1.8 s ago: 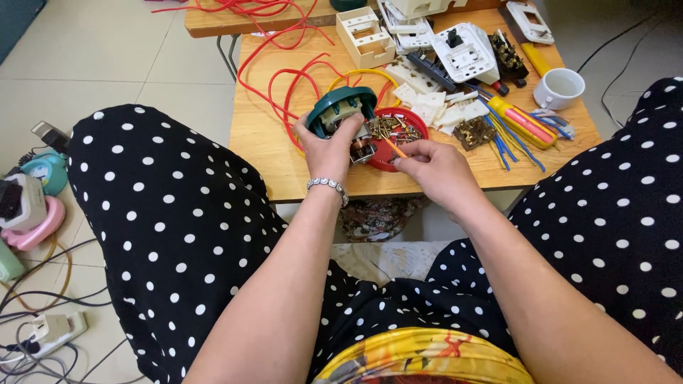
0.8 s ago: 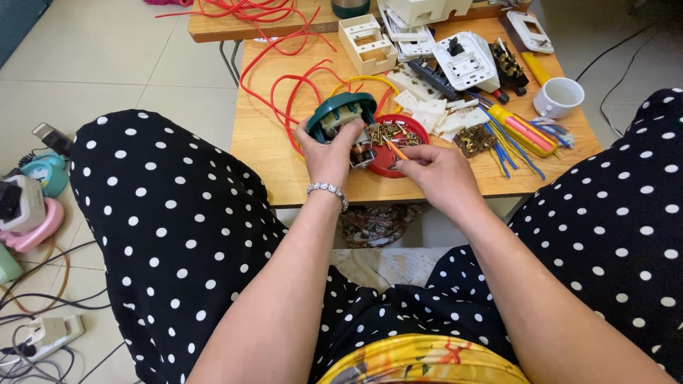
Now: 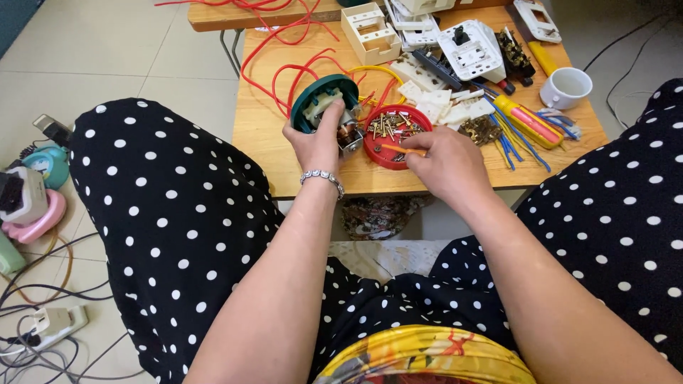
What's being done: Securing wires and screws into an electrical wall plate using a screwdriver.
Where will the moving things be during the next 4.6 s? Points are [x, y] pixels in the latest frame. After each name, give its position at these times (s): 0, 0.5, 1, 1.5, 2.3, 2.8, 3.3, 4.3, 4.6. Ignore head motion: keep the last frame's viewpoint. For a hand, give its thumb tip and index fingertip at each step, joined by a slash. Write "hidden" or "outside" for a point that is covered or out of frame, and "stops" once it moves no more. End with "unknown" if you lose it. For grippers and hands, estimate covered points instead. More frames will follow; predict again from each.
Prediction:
green round housing with electric motor: [329, 109] [333, 109] [341, 108] [343, 104] [381, 97] [393, 96] [343, 105] stops
small orange screwdriver: [406, 150] [407, 143] [401, 127] [426, 126] [416, 157] [433, 129] [414, 129] [394, 144] [399, 148]
left hand: [345, 98]/[298, 112] [353, 93]/[303, 112] [356, 94]/[309, 109] [355, 90]/[311, 101] [379, 91]/[357, 87] [417, 101]/[357, 76] [364, 92]/[318, 102] [348, 90]/[317, 113] [352, 89]/[322, 110]
right hand: [411, 158]/[403, 148] [417, 154]/[413, 145] [411, 138]/[404, 129] [401, 137]/[398, 134] [410, 121]/[398, 143] [397, 126]/[415, 121] [396, 132]/[399, 134] [400, 141]/[393, 140] [401, 138]/[389, 141]

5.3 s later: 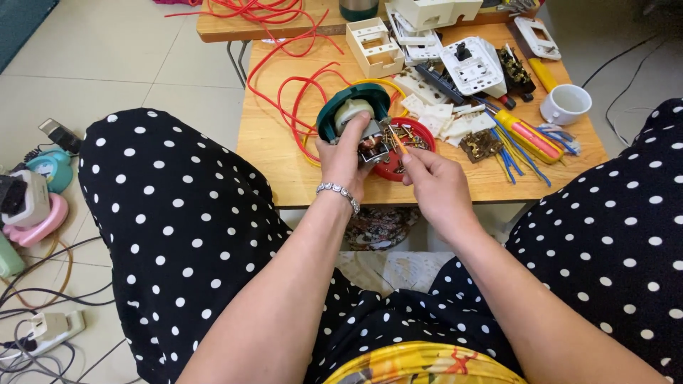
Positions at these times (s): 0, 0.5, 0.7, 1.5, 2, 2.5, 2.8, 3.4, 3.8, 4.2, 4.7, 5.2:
left hand: [373, 105]/[338, 120] [375, 107]/[338, 123] [369, 102]/[332, 119] [363, 103]/[327, 119] [365, 106]/[328, 123] [361, 102]/[324, 118] [365, 105]/[327, 120] [368, 103]/[331, 118] [362, 103]/[326, 119] [366, 107]/[333, 124] stops
right hand: [406, 159]/[401, 153] [408, 161]/[409, 144] [405, 162]/[405, 142] [411, 159]/[406, 139] [407, 168]/[400, 136] [402, 154]/[394, 142] [405, 164]/[400, 137] [409, 156]/[404, 137] [402, 157]/[392, 144] [408, 166]/[404, 141] stops

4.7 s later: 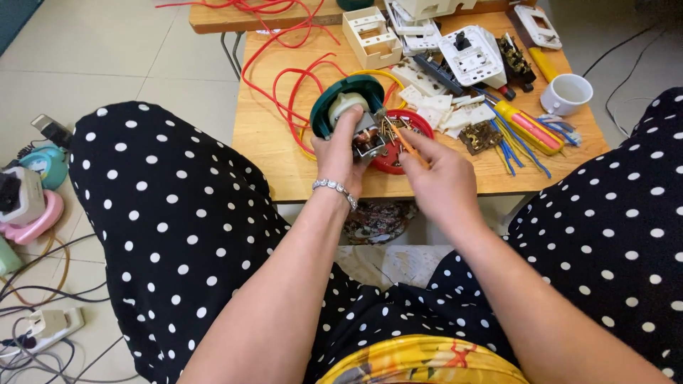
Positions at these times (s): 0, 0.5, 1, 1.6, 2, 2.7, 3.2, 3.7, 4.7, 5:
right hand: [410, 157]/[404, 134] [407, 162]/[404, 136] [407, 154]/[405, 143] [403, 154]/[405, 137] [407, 149]/[395, 147] [400, 161]/[404, 144] [404, 145]/[398, 138] [403, 155]/[404, 140] stops

